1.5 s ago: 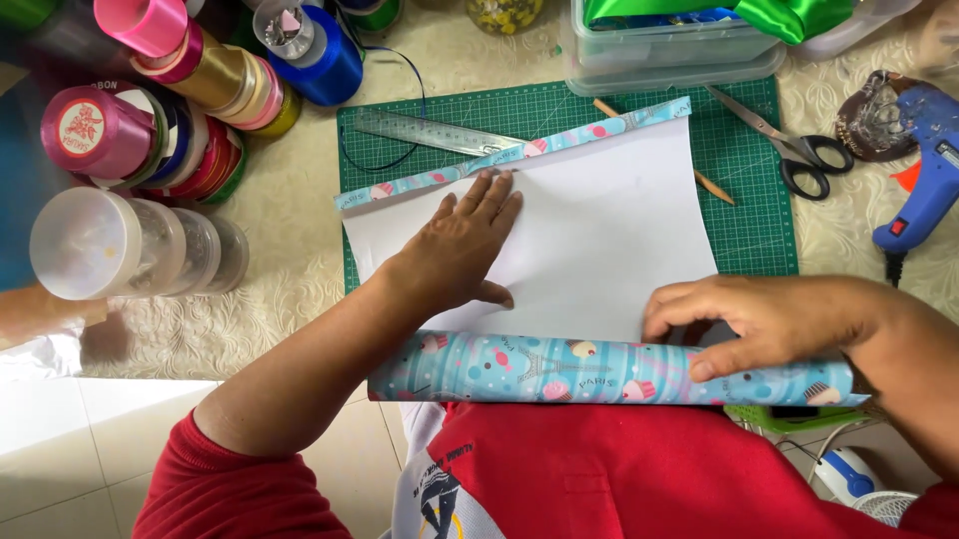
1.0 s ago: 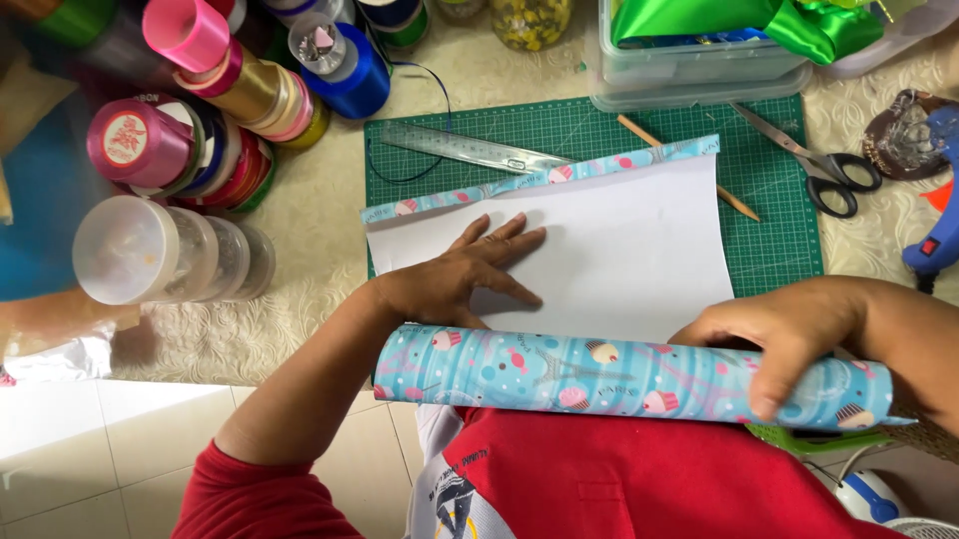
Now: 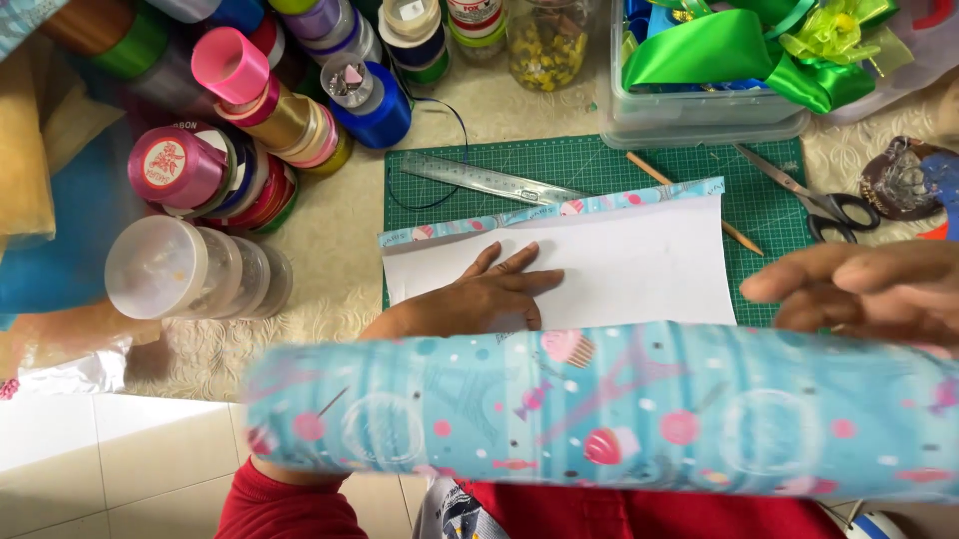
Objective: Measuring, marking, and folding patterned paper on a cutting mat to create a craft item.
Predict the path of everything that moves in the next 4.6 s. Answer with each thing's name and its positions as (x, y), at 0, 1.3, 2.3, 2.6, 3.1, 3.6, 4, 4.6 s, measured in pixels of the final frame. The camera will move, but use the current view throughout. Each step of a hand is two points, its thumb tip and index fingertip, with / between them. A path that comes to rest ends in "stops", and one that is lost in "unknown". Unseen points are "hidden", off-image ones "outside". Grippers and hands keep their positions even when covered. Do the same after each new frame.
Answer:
blue cupcake-patterned wrapping paper: (592, 359) (586, 363) (587, 330) (576, 310) (574, 289) (574, 285) (574, 282) (598, 270)
left hand: (508, 352)/(527, 333) (561, 299)/(601, 335) (463, 289)/(467, 263) (444, 262)/(430, 241) (434, 257)/(421, 240) (429, 256)/(403, 250) (415, 245)/(398, 243) (402, 214)/(379, 223)
right hand: (957, 343)/(835, 288) (705, 333)/(628, 292) (703, 278)/(678, 250) (697, 258)/(698, 229) (677, 205)/(694, 190) (672, 188)/(689, 174) (686, 185)/(687, 152) (739, 160)/(746, 144)

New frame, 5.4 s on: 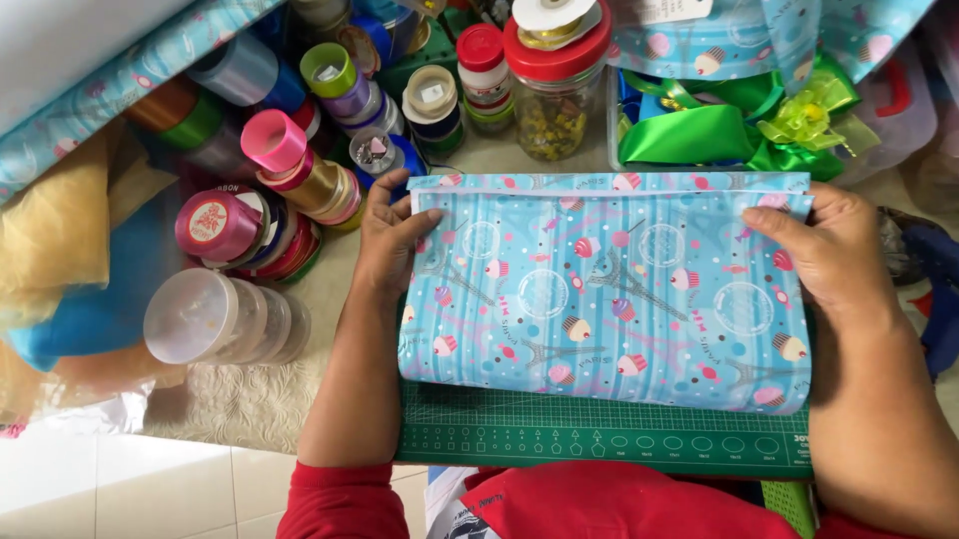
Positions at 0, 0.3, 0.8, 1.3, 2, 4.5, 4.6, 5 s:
blue cupcake-patterned wrapping paper: (607, 287) (613, 294) (606, 298) (577, 303) (579, 300) (618, 293) (623, 295) (606, 300)
left hand: (438, 212)/(408, 177) (439, 214)/(433, 186) (437, 210)/(436, 200) (420, 215)/(413, 215) (407, 221)/(398, 221) (430, 217)/(428, 224) (430, 214)/(426, 225) (419, 208)/(418, 224)
right hand: (746, 213)/(753, 202) (751, 218)/(759, 209) (752, 215)/(752, 212) (721, 226)/(719, 214) (739, 213)/(745, 218) unknown

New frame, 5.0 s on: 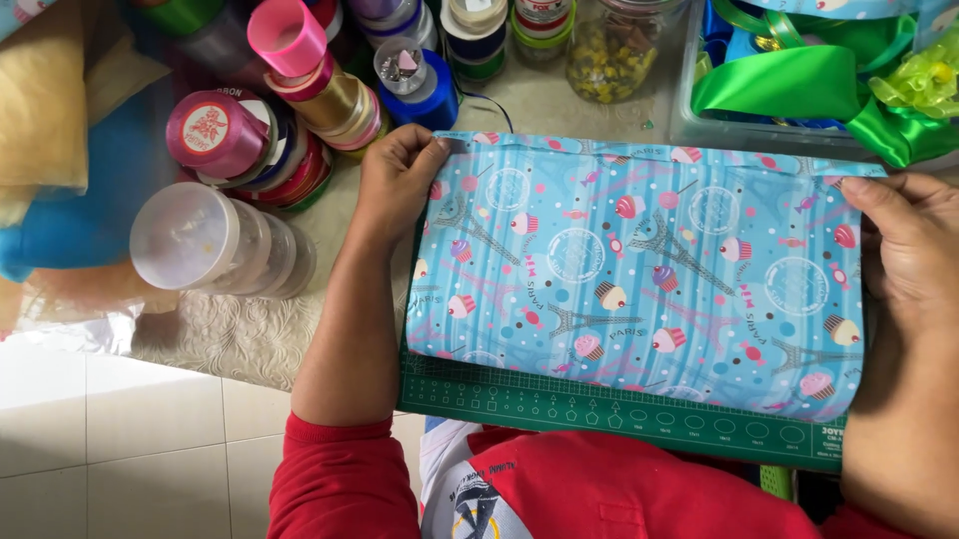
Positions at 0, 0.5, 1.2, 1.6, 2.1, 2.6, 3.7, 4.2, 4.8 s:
blue cupcake-patterned wrapping paper: (641, 266) (625, 315) (606, 325) (607, 329) (607, 326) (600, 324) (592, 326) (595, 328) (603, 330)
left hand: (445, 139)/(442, 158) (422, 192)/(417, 214) (449, 218)/(428, 203) (469, 228)/(573, 219) (531, 251)/(566, 239) (564, 245)/(604, 201) (562, 246)/(594, 218) (571, 247)/(590, 229) (556, 281)/(595, 228)
right hand: (846, 183)/(856, 192) (802, 222)/(807, 228) (750, 239)/(774, 251) (748, 239)/(780, 254) (749, 239)/(783, 250) (730, 258)/(738, 252) (625, 314)/(593, 272) (623, 317)/(594, 270) (628, 287)/(604, 246)

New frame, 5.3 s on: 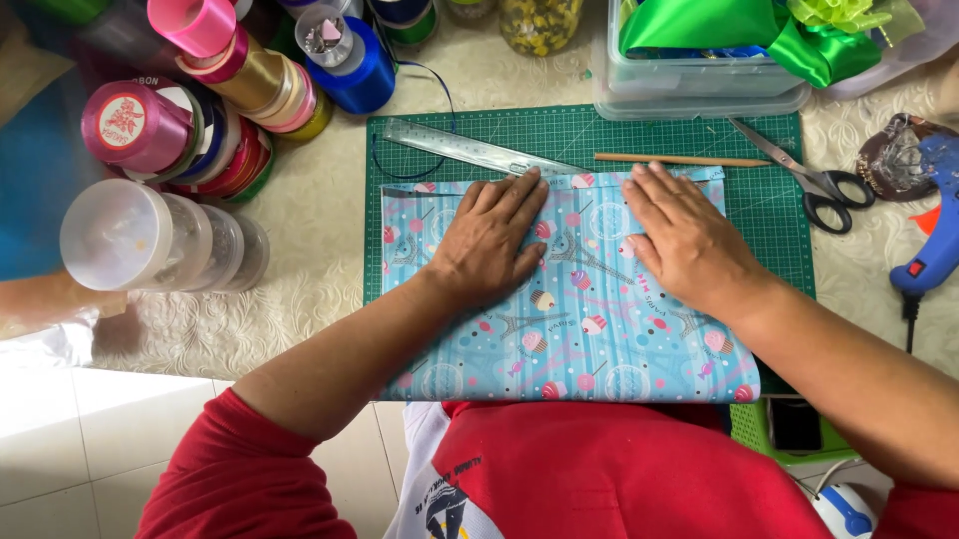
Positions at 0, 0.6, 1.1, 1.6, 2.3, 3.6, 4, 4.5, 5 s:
blue cupcake-patterned wrapping paper: (559, 284) (566, 286) (570, 286) (566, 287) (563, 286) (512, 183) (444, 143) (487, 188) (487, 217)
clear plastic ruler: (506, 159) (506, 159) (506, 159) (506, 159) (506, 159) hidden (576, 177) (597, 178) (626, 178)
left hand: (547, 245)/(545, 183) (544, 247)/(544, 185) (544, 247)/(545, 186) (495, 261)/(466, 190) (529, 176)/(533, 168) (381, 109)/(365, 116) (339, 159)/(335, 166) (378, 211)/(379, 229) (386, 226)/(382, 241)
right hand: (630, 239)/(622, 190) (652, 230)/(632, 188) (593, 225)/(552, 194) (584, 235)/(550, 193) (576, 238)/(549, 198) (899, 72)/(893, 37) (592, 246)/(567, 204) (586, 191)/(570, 120) (523, 202)/(504, 132)

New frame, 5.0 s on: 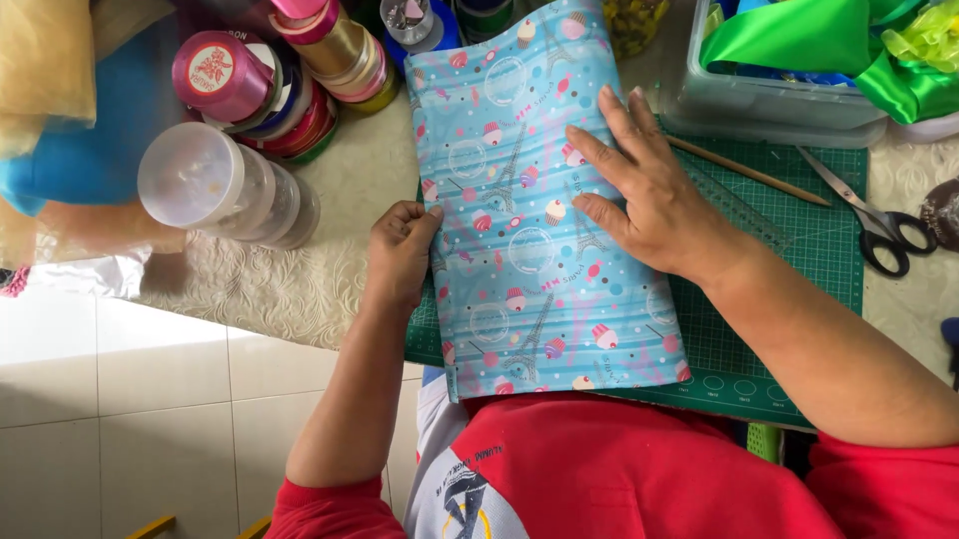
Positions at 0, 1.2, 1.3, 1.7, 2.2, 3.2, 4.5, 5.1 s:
blue cupcake-patterned wrapping paper: (539, 213) (540, 235) (540, 236) (542, 231) (541, 231) (541, 233) (541, 230) (542, 239)
left hand: (437, 209)/(431, 223) (444, 233)/(426, 181) (447, 230)/(428, 181) (450, 230)/(433, 184) (437, 229)/(420, 174) (430, 241)/(421, 180) (415, 225)/(408, 168) (426, 335)/(421, 353)
right hand: (579, 202)/(572, 132) (543, 251)/(543, 190) (543, 250)/(537, 191) (525, 263)/(510, 202) (489, 286)/(468, 203) (489, 287)/(467, 208) (487, 288)/(465, 208) (492, 281)/(466, 205)

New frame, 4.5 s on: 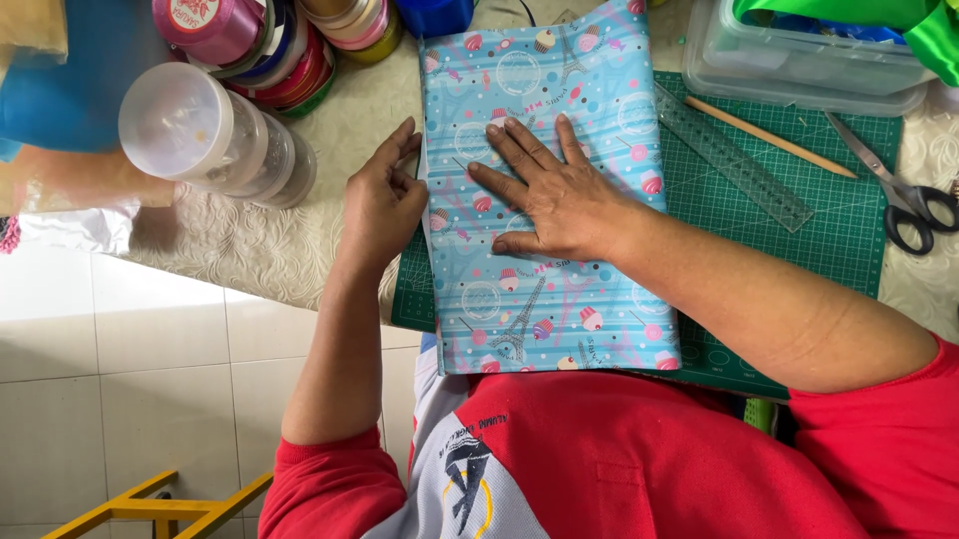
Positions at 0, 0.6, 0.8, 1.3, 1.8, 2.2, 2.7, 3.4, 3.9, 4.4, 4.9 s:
left hand: (414, 183)/(407, 120) (423, 297)/(418, 316) (426, 330)/(444, 351) (444, 348)/(434, 356) (465, 224)/(453, 177) (526, 170)/(509, 90) (560, 225)/(555, 129) (559, 227)/(598, 99) (550, 217)/(602, 94) (543, 197)/(608, 91) (556, 169)/(602, 79)
right hand: (488, 251)/(468, 165) (493, 243)/(469, 163) (491, 241)/(466, 161) (486, 245)/(464, 160) (479, 250)/(460, 165) (469, 251)/(470, 161) (570, 218)/(604, 122) (678, 357)/(654, 329) (655, 260)/(636, 238) (621, 140)/(632, 83) (656, 126)/(646, 84)

